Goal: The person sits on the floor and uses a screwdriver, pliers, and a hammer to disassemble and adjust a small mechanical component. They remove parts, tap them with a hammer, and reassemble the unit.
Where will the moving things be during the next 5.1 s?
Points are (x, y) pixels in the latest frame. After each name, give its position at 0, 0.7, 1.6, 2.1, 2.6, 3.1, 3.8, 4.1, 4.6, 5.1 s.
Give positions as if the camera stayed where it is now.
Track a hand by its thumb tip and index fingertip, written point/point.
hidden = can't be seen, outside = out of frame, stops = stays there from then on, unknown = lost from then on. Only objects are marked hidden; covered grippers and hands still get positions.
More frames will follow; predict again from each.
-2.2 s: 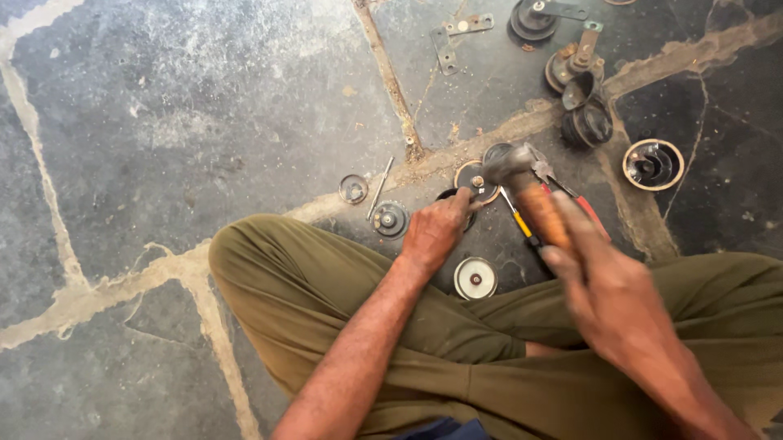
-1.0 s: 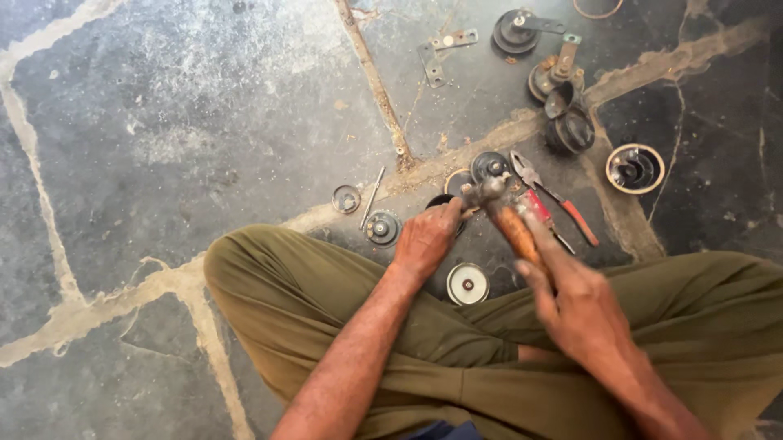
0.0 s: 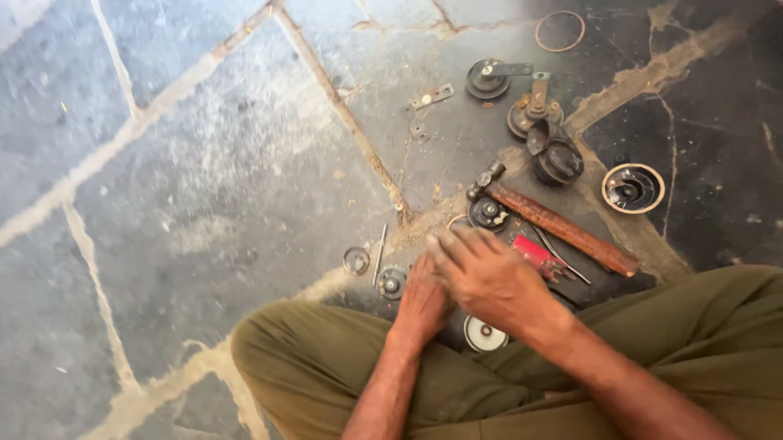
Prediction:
black round horn housing with terminal: hidden (431, 278) (411, 261) (405, 251) (373, 246) (351, 251) (426, 251) (430, 250) (441, 255) (437, 254)
yellow and black screwdriver: (513, 269) (513, 269) (513, 269) (513, 269) (513, 269) (497, 290) (459, 286) (466, 280) (477, 281) (470, 280)
thin metal rod: (451, 275) (445, 289) (430, 289) (439, 277) (455, 289) stops
left hand: (458, 278)/(455, 248) (429, 253)/(439, 252) (376, 236)/(405, 237) (392, 229)/(409, 234) (319, 236)/(354, 225) (311, 239)/(339, 221) (409, 225)/(421, 225) (414, 224)/(423, 220) (426, 224)/(440, 226) (426, 218)/(439, 231)
right hand: (456, 271)/(452, 240) (468, 294)/(482, 295) (447, 302)/(447, 312) (457, 282)/(465, 285) (503, 297)/(504, 285) (503, 312)/(498, 280) (470, 310)/(466, 281) (477, 301)/(470, 277) (488, 296)/(478, 277) (479, 293)/(468, 274)

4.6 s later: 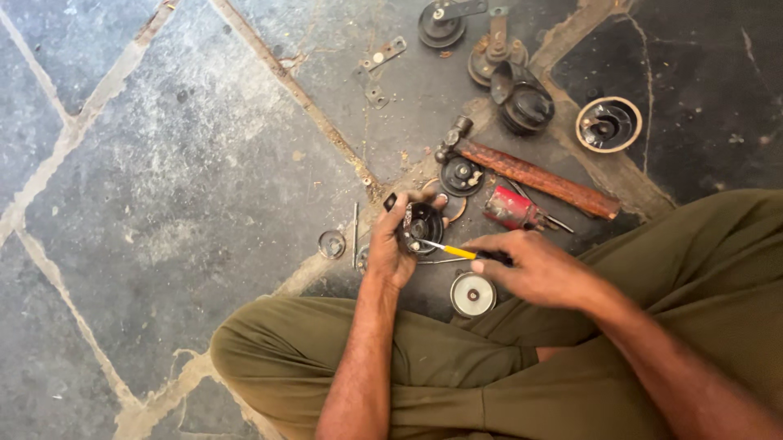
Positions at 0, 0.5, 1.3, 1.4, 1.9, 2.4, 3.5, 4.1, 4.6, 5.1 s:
black round horn housing with terminal: (421, 227) (418, 227) (392, 210) (389, 212) (399, 211) (385, 213) (374, 220) (401, 212) (384, 211) (386, 213)
yellow and black screwdriver: (460, 252) (453, 251) (426, 258) (422, 258) (418, 239) (433, 255) (407, 253) (442, 239) (428, 254) (429, 251)
left hand: (400, 196)/(416, 196) (400, 189)/(417, 201) (349, 191)/(372, 189) (350, 190)/(372, 188) (364, 193)/(382, 194) (320, 201)/(360, 198) (314, 214)/(359, 195) (380, 191)/(413, 189) (349, 197)/(379, 176) (350, 195)/(376, 182)
right hand: (472, 268)/(460, 247) (463, 266)/(451, 245) (442, 270)/(422, 250) (441, 271)/(421, 250) (428, 266)/(424, 226) (451, 277)/(438, 242) (423, 280)/(418, 243) (452, 258)/(447, 234) (445, 280)/(438, 246) (443, 278)/(436, 246)

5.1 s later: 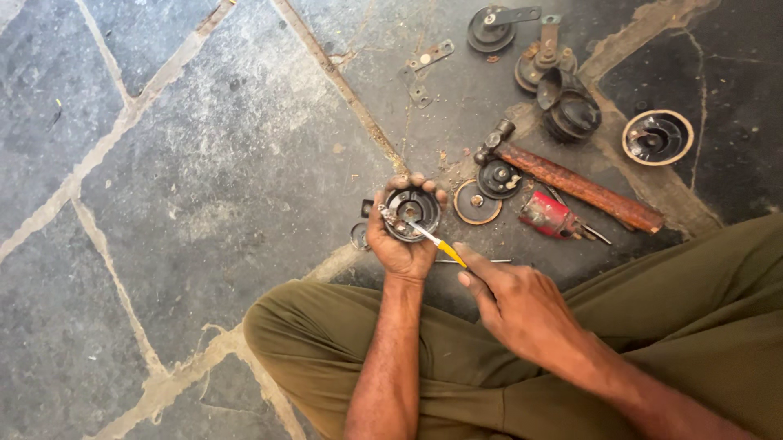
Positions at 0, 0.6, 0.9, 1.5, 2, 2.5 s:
yellow and black screwdriver: (451, 253) (452, 252) (436, 246) (429, 247) (462, 232) (453, 233)
left hand: (376, 196)/(402, 184) (389, 190)/(423, 192) (372, 196)/(399, 187) (371, 203)/(395, 193) (364, 193)/(399, 178) (379, 193)/(413, 179)
right hand: (465, 279)/(459, 248) (465, 266)/(457, 259) (450, 277)/(446, 240) (439, 261)/(440, 244) (476, 255)/(472, 223) (475, 270)/(461, 229)

